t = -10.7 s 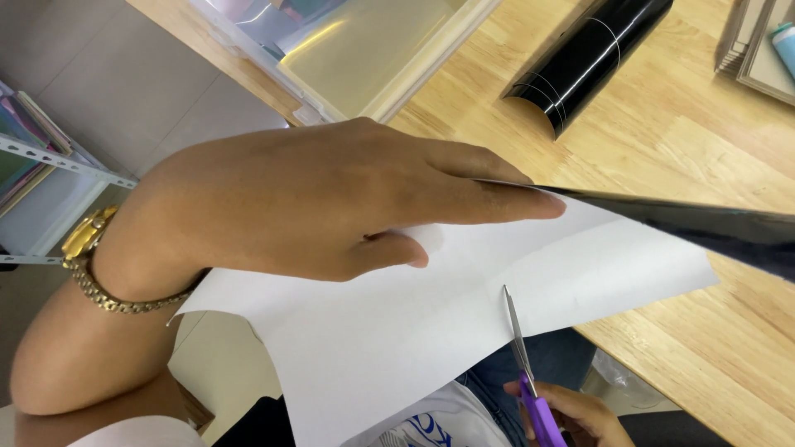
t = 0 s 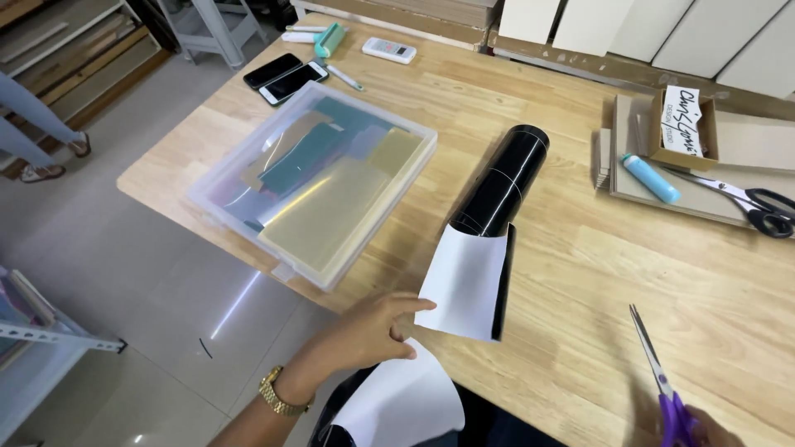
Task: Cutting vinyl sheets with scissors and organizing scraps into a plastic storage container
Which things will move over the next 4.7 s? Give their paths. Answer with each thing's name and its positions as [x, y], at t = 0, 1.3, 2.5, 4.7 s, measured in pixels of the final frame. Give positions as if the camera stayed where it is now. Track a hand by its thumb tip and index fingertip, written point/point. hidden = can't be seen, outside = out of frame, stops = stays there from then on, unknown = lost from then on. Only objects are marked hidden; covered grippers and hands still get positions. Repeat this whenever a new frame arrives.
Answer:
purple-handled scissors: [663, 385] [638, 367] [638, 367] hidden
black vinyl sheet with white backing: [466, 283] [448, 366] [466, 357] [528, 279]
clear plastic case with gold and teal sheets: [317, 180] [317, 180] [317, 180] [298, 223]
left hand: [412, 358]/[434, 308] [417, 291]/[416, 266] [392, 337]/[386, 345] [266, 283]/[222, 269]
right hand: [677, 440]/[687, 405] [475, 428]/[456, 412] [509, 388]/[506, 369] [541, 300]/[549, 274]

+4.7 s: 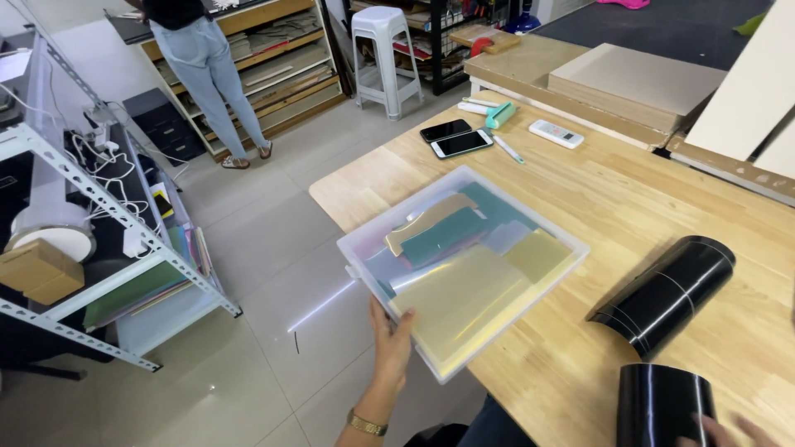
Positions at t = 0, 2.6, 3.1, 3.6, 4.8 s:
black vinyl sheet with white backing: [665, 407] [665, 396] [665, 396] [665, 396] outside
clear plastic case with multicoloured vinyl scraps: hidden [466, 270] [473, 296] [479, 319] [505, 296]
right hand: [684, 440]/[701, 413] [478, 354]/[473, 360] unknown

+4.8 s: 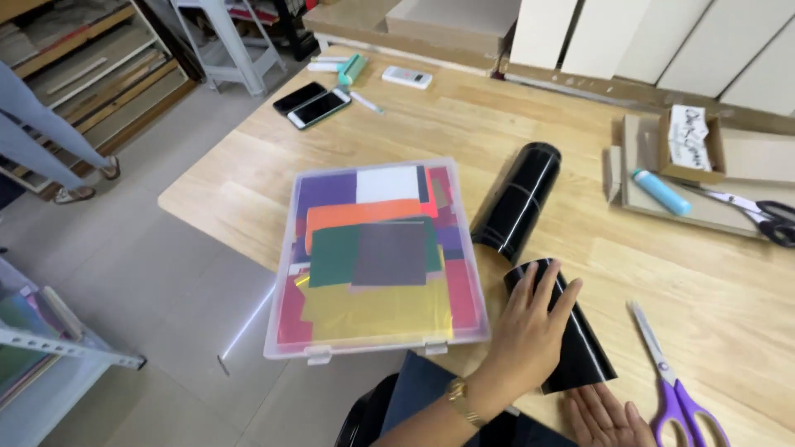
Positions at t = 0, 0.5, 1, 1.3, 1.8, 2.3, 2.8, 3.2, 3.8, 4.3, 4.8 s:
black vinyl sheet with white backing: [565, 329] [629, 376] [541, 423] [541, 394] [493, 420] [530, 392] [602, 335] [551, 315] [469, 279] [437, 270] [415, 268]
left hand: [544, 324]/[577, 281] [568, 359]/[538, 312] outside/[534, 425] [480, 407]/[490, 345] [439, 390]/[455, 390] [399, 379]/[406, 343] [394, 357]/[376, 303] [392, 342]/[371, 298] [392, 342]/[369, 297] [397, 339]/[376, 299] [397, 326]/[382, 310]

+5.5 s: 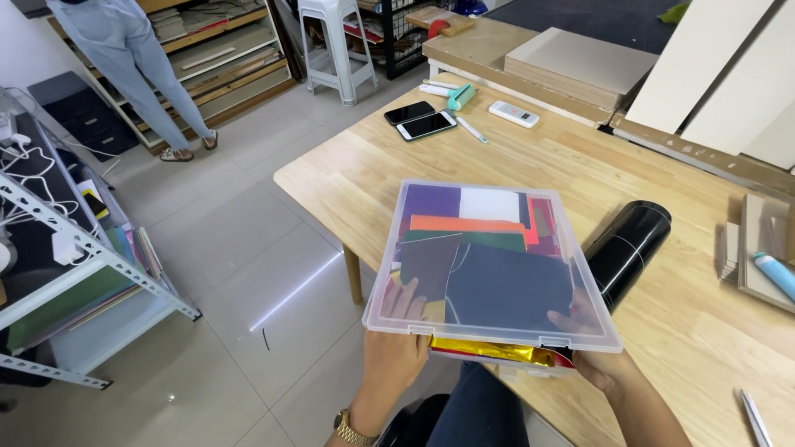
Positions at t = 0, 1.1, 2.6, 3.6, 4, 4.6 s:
black vinyl sheet with white backing: [507, 292] [483, 287] [489, 299] [498, 257] [491, 287] [499, 273]
clear plastic case with multicoloured vinyl scraps: [484, 271] [494, 261] [504, 228] [483, 226] [494, 235] [494, 235]
left hand: [425, 325]/[426, 302] [497, 307]/[502, 278] [475, 298]/[487, 220] [469, 278]/[486, 218] [476, 296]/[486, 223] [486, 286]/[489, 215]
right hand: [545, 315]/[543, 281] [538, 324]/[541, 288] [604, 109]/[623, 61] [545, 153]/[541, 142] [614, 164]/[617, 157] [651, 225]/[666, 201]

